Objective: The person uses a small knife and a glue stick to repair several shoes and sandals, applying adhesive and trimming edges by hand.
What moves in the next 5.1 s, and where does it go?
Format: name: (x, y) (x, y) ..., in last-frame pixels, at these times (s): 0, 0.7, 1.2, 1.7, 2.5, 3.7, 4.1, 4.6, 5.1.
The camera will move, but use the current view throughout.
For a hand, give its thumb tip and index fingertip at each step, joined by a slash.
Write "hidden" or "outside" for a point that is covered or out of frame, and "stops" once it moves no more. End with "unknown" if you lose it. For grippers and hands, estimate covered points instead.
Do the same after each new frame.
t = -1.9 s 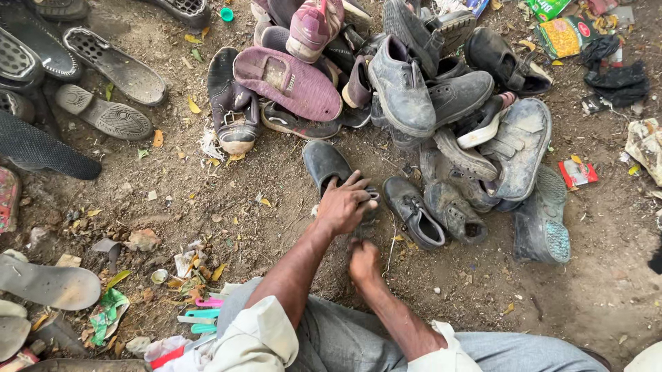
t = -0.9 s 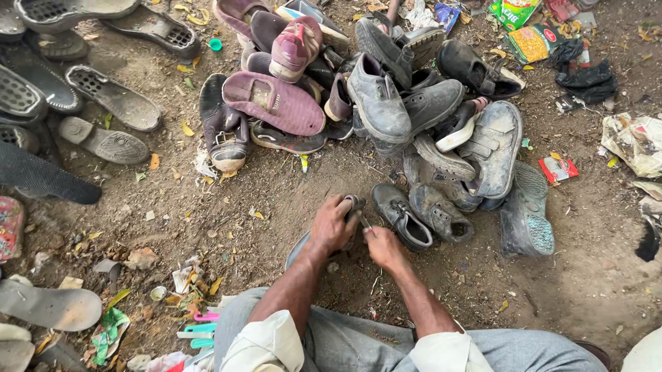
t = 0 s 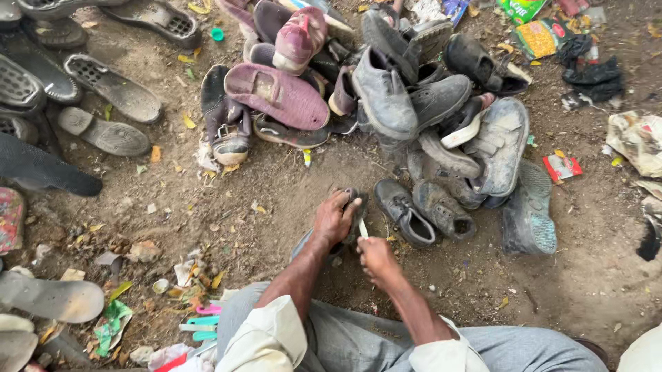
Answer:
small knife with red handle: (363, 230) (358, 243) (360, 246) (362, 233) (355, 261) (361, 267) (363, 260) (359, 273) (358, 272)
dusty black shoe with red lining: (329, 225) (331, 223) (344, 221) (342, 236) (340, 237) (347, 240) (346, 223) (343, 214) (346, 214)
left hand: (358, 202)/(353, 195) (355, 197)/(352, 193) (369, 219)/(357, 204) (363, 203)/(355, 202) (356, 198)/(352, 197) (377, 228)/(344, 198) (361, 222)/(344, 202) (359, 214)/(342, 198) (361, 214)/(343, 188)
right hand: (363, 243)/(360, 256) (352, 258)/(350, 271) (361, 252)/(360, 254) (361, 235)/(361, 242) (356, 262)/(357, 266) (359, 269)/(364, 269) (359, 260)/(361, 259) (368, 283)/(363, 291) (359, 282)/(359, 289)

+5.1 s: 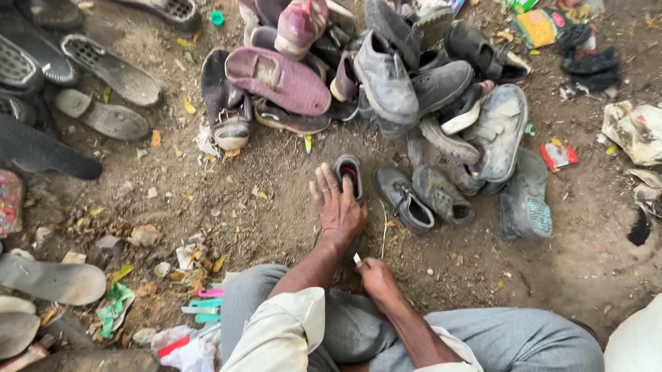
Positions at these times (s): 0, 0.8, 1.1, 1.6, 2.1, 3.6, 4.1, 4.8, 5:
small knife with red handle: (358, 259) (358, 255) (359, 256) (351, 264) (361, 252) (367, 215) (368, 215) (363, 249) (357, 237)
dusty black shoe with red lining: (346, 202) (341, 209) (338, 199) (338, 199) (323, 197) (321, 228) (320, 222) stops
left hand: (362, 202)/(344, 175) (369, 237)/(367, 227) (371, 214)/(353, 214) (372, 211)/(355, 210) (362, 189)/(347, 192) (345, 196)/(335, 197) (363, 198)/(359, 193) stops
right hand: (359, 268)/(359, 276) (361, 258)/(357, 260) (364, 264)/(358, 270) (353, 276)/(348, 283) (362, 255)/(363, 259) (370, 224)/(372, 225) (369, 220)/(372, 222) (364, 250)/(367, 255) (360, 247)/(360, 250)

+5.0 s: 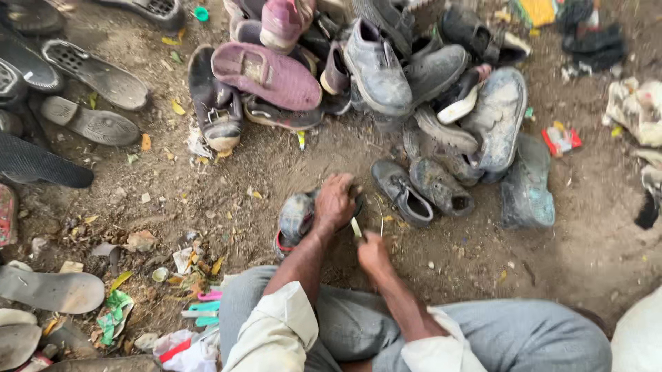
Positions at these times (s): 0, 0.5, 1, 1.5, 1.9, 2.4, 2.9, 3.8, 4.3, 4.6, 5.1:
small knife with red handle: (357, 229) (351, 242) (342, 244) (335, 245) (336, 255) (384, 218) (384, 211) (409, 226) (366, 216) (360, 240) (347, 236)
dusty black shoe with red lining: (313, 215) (319, 214) (317, 212) (320, 211) (331, 206) (334, 215) (291, 177) hidden hidden hidden hidden
dark rubber sole with grid heel: hidden hidden hidden hidden hidden (296, 233) (330, 233) (329, 219) (23, 36) stops
small black lace-up shoe: (402, 192) (402, 192) (402, 192) (402, 192) (402, 192) (402, 192) (402, 192) (402, 192) (402, 192) (402, 192) (353, 162)
small dusty olive-grey shoe: (442, 187) (442, 187) (442, 187) (442, 187) (442, 187) (442, 187) (442, 187) (442, 187) (442, 187) (442, 187) (428, 186)
left hand: (360, 187)/(353, 185) (357, 179)/(349, 185) (358, 177)/(348, 178) (357, 175)/(348, 176) (336, 154)/(331, 160) (360, 245)/(370, 192) (283, 197)/(289, 160) (321, 247)/(312, 225) (22, 134)/outside (383, 193)/(381, 184) (359, 199)/(350, 196)
right hand: (360, 240)/(361, 242) (349, 254)/(347, 262) (342, 257)/(339, 263) (338, 255)/(332, 261) (343, 265)/(341, 271) (388, 234)/(385, 239) (384, 228)/(382, 236) (414, 247)/(414, 247) (376, 235)/(374, 240) (365, 245)/(366, 249) (356, 248)/(358, 248)

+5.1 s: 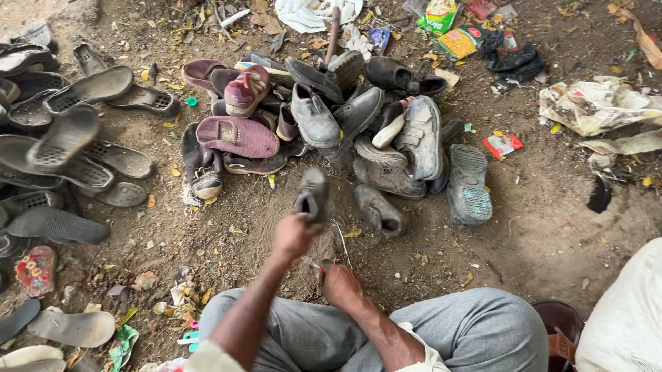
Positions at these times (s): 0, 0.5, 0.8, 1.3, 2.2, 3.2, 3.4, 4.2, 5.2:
small knife with red handle: (313, 265) (325, 241) (305, 226) (300, 222) (317, 246) (321, 247) (325, 253) (327, 255) (318, 245)
small black lace-up shoe: (311, 198) (298, 210) (304, 207) (303, 207) (323, 223) (324, 227) (326, 227) (321, 225) (315, 216)
left hand: (320, 230)/(314, 229) (285, 235)/(288, 233) (289, 230)/(290, 232) (291, 234)/(293, 236) (297, 234)/(295, 237) (302, 236)/(299, 238) (305, 235)/(300, 240) (315, 244)/(305, 237) (318, 226)/(303, 227)
right hand: (321, 275)/(326, 275) (332, 252)/(334, 255) (312, 235)/(320, 238) (310, 230)/(315, 229) (321, 257)/(325, 260) (324, 261)/(327, 268) (330, 271)/(329, 276) (328, 258)/(326, 266) (328, 254)/(329, 253)

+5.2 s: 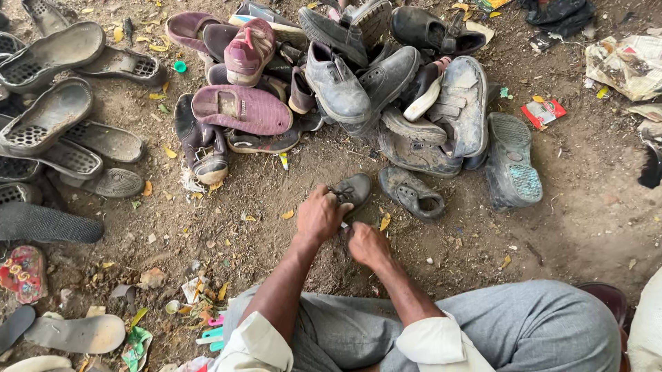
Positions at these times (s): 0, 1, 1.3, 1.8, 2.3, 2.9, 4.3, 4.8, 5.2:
small knife with red handle: (344, 225) (339, 237) (339, 244) (345, 224) (348, 230) (341, 247) (355, 223) (352, 235) (354, 236)
left hand: (351, 208)/(333, 209) (346, 199)/(332, 205) (344, 197)/(330, 205) (339, 220)/(332, 222) (353, 216)/(343, 216) (352, 207)/(339, 203) (357, 213)/(351, 210) (360, 210)/(354, 206) (360, 206)/(356, 202)
right hand: (357, 235)/(356, 232) (341, 248)/(335, 256) (343, 257)/(338, 266) (352, 231)/(353, 238) (353, 244)/(350, 244) (338, 255)/(336, 264) (356, 232)/(355, 236) (357, 246)/(355, 247) (352, 244)/(352, 245)

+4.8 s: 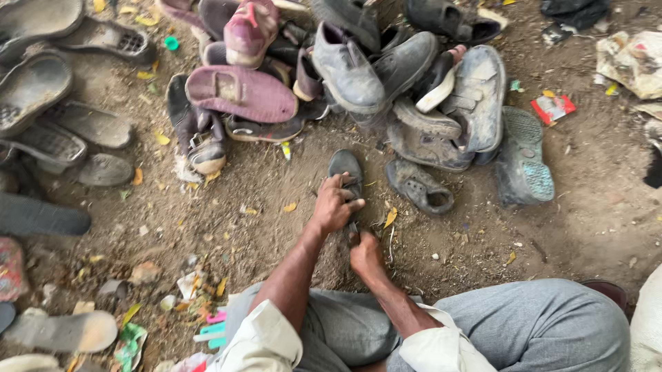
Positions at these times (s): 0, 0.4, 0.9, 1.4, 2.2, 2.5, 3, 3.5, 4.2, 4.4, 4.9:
small knife with red handle: (354, 230) (356, 231) (349, 237) (355, 233) (367, 226) (364, 226) (365, 213) (362, 223) (360, 230) (358, 236) (359, 203)
small black lace-up shoe: (346, 184) (346, 184) (344, 180) (345, 182) (331, 200) (332, 201) (343, 204) (344, 201) (337, 205) stops
left hand: (364, 206)/(357, 201) (364, 202)/(360, 198) (362, 191)/(359, 194) (372, 199)/(364, 199) (367, 213)/(363, 206) (369, 207)/(365, 199) (356, 195)/(348, 193) (352, 191)/(345, 193) (339, 181)/(334, 186) (358, 201)/(343, 200) (346, 192)/(340, 191)
right hand: (358, 242)/(356, 243) (354, 240)/(353, 240) (347, 252)/(346, 255) (354, 231)/(345, 234) (368, 233)/(363, 241) (367, 239)/(363, 242) (370, 224)/(369, 228) (365, 234)/(367, 244) (359, 236)/(363, 242) (358, 240)/(361, 243) (364, 217)/(364, 223)

